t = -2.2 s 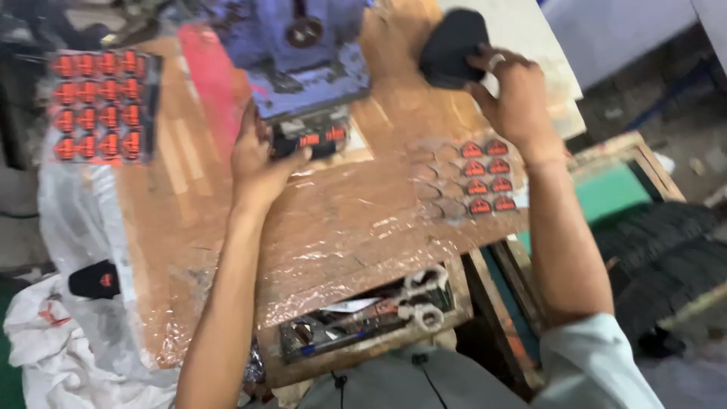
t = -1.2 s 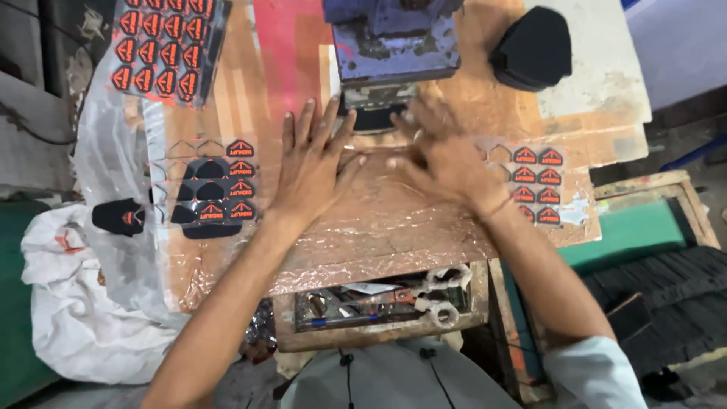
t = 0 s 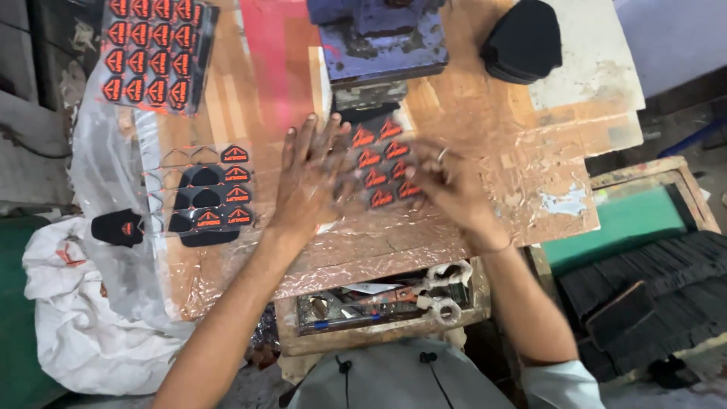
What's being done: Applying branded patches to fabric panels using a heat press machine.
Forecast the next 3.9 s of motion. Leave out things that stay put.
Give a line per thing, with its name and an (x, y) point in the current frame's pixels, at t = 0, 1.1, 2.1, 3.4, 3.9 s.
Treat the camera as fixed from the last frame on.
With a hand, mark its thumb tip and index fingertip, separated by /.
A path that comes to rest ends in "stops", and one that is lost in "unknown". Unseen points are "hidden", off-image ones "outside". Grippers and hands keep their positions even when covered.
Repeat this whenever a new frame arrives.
clear sheet of orange logo patches: (201, 189) (201, 189) (319, 166) (323, 264) (473, 187)
clear sheet of orange logo patches: (366, 168) (365, 139) (369, 134) stops
black fabric panel: (207, 206) (207, 206) (318, 184) (287, 200) hidden
left hand: (355, 175)/(345, 126) (345, 165)/(349, 124) (332, 203)/(308, 166) (292, 192)/(280, 164) (120, 186)/(85, 170)
right hand: (407, 171)/(400, 146) (408, 146)/(412, 104) (356, 199)/(360, 174) (379, 294)/(372, 282) (521, 203)/(539, 165)

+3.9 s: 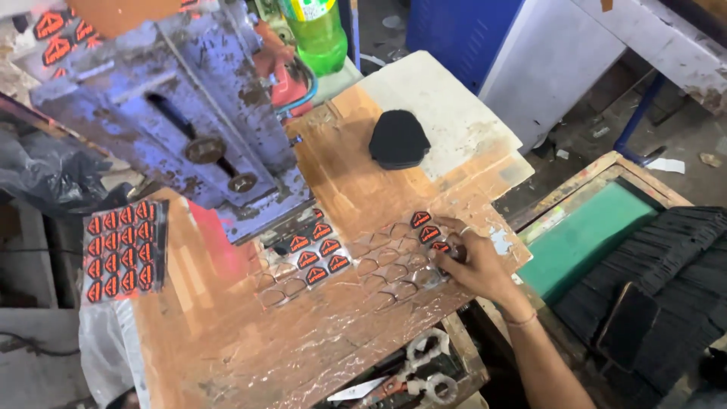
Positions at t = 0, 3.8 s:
clear sheet of orange logo patches: (400, 257) (440, 240)
right hand: (435, 256)/(434, 221) (352, 329)/(349, 315)

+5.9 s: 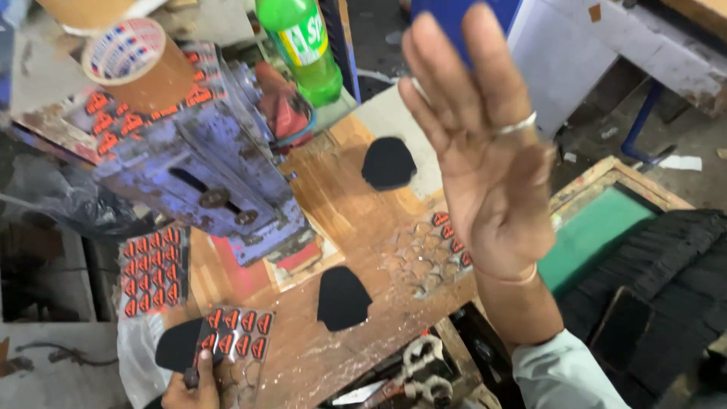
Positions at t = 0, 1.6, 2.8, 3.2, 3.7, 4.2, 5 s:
clear sheet of orange logo patches: (231, 358) (245, 325) (244, 348) (243, 361) (230, 360) (226, 375) (196, 370)
black fabric panel: (185, 345) (204, 322) (204, 327) (202, 335) (190, 333) (192, 348) (173, 344)
black fabric panel: (342, 299) (342, 295) (282, 314) (282, 314) (282, 314) (321, 293) (289, 246)
left hand: (204, 368)/(196, 365) (224, 330)/(217, 319) (216, 338)/(213, 329) (217, 346)/(215, 349) (207, 341)/(208, 337) (207, 355)/(203, 345) (298, 274)/(276, 247)
right hand: (547, 154)/(483, 35) (359, 287)/(352, 267) (364, 313)/(365, 262) (356, 350)/(417, 177) (270, 173)/(248, 81) (357, 313)/(345, 286) (312, 273)/(303, 236)

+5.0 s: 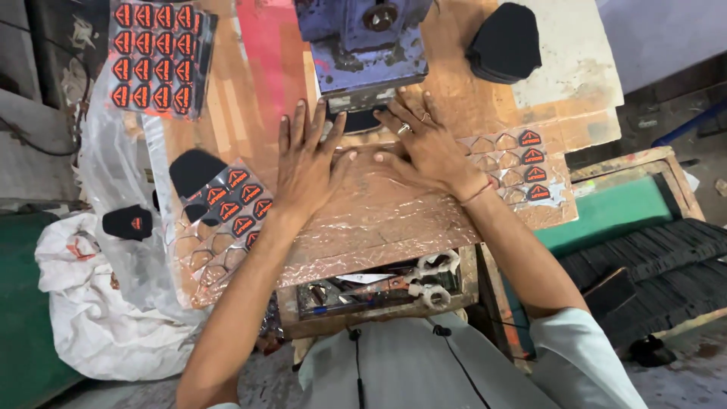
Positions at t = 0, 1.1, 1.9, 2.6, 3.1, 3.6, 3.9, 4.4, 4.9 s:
clear sheet of orange logo patches: (502, 170) (528, 184) (339, 155) (338, 139) (333, 139) (337, 144) (341, 124) stops
clear sheet of orange logo patches: (225, 225) (225, 225) (225, 225) (225, 225) (225, 225) (225, 225) (243, 209) (313, 232) (341, 248)
black fabric panel: (202, 182) (202, 182) (202, 182) (202, 182) (202, 182) (202, 182) (209, 156) (266, 193) (344, 163)
left hand: (353, 154)/(341, 111) (368, 167)/(355, 120) (357, 168)/(347, 118) (341, 163)/(342, 129) (343, 158)/(344, 124) (346, 160)/(347, 126) (284, 163)/(247, 141) (278, 202)/(261, 173) (341, 170)/(324, 145)
right hand: (375, 160)/(378, 111) (581, 189)/(590, 191) (392, 165)/(387, 146) (378, 135)/(385, 115) (376, 133)/(384, 113) (382, 138)/(386, 119) (402, 159)/(399, 149) (375, 215)/(382, 164) (363, 244)/(361, 230)

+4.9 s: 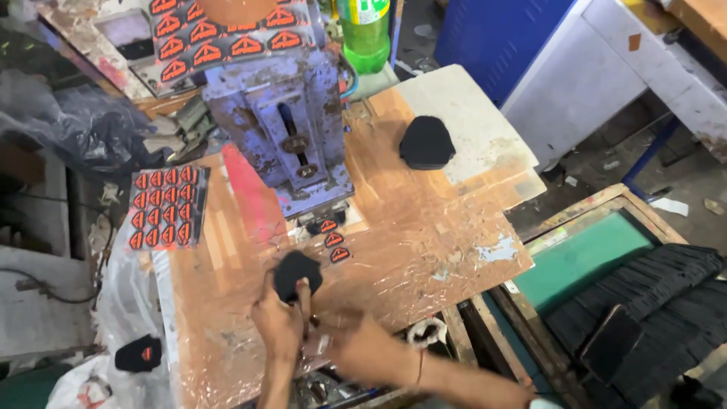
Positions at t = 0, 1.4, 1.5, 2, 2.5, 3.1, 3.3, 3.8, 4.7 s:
clear sheet of orange logo patches: (304, 241) (297, 253) (298, 250) (247, 334) (197, 353) stops
clear sheet of orange logo patches: (312, 352) (431, 252) (434, 249) (431, 255) (431, 255) (431, 255) (431, 255) (442, 252) (310, 230)
black fabric panel: (325, 222) (307, 219) (308, 215) (238, 281) (186, 307) stops
black fabric panel: hidden hidden hidden (413, 145) (322, 238) (317, 227) stops
left hand: (305, 281)/(287, 265) (303, 228)/(262, 187) (311, 223)/(279, 185) (247, 304)/(224, 280) (276, 278)/(237, 245) (319, 268)/(299, 236) (319, 268)/(301, 238) (318, 269)/(306, 242) (310, 269)/(298, 240)
right hand: (336, 343)/(331, 331) (458, 224)/(464, 206) (460, 215)/(472, 192) (435, 165)/(432, 156) (344, 300)/(341, 248) (338, 270)/(331, 226) (337, 260)/(334, 227) (450, 250)/(471, 216) (346, 228)/(346, 197)

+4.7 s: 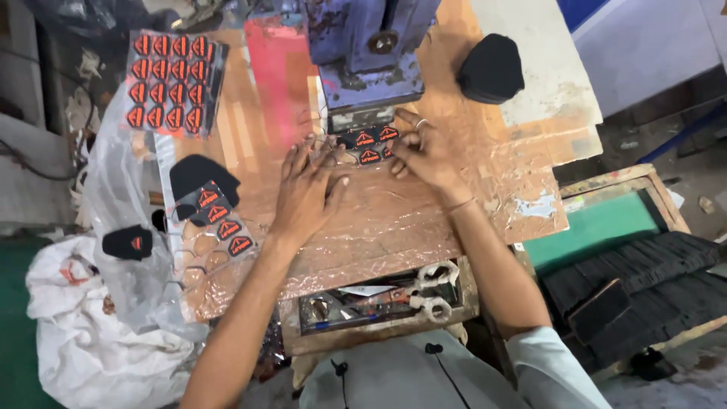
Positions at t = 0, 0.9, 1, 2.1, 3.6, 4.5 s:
clear sheet of orange logo patches: (209, 235) (209, 235) (209, 235) (321, 231) (500, 186) (494, 189)
clear sheet of orange logo patches: (354, 136) (352, 140) (353, 143) (371, 141) (367, 144) (220, 211)
black fabric panel: (202, 186) (202, 186) (202, 186) (332, 183) hidden hidden
black fabric panel: (366, 134) (366, 134) (366, 134) (366, 134) (365, 134) (212, 185)
left hand: (344, 179)/(340, 144) (346, 177)/(343, 142) (346, 176)/(343, 141) (350, 193)/(340, 177) (378, 170)/(372, 133) (258, 239)/(225, 204)
right hand: (390, 145)/(397, 111) (391, 153)/(399, 118) (391, 153)/(399, 119) (361, 231)/(365, 227) (534, 180)/(551, 160) (499, 187)/(491, 169)

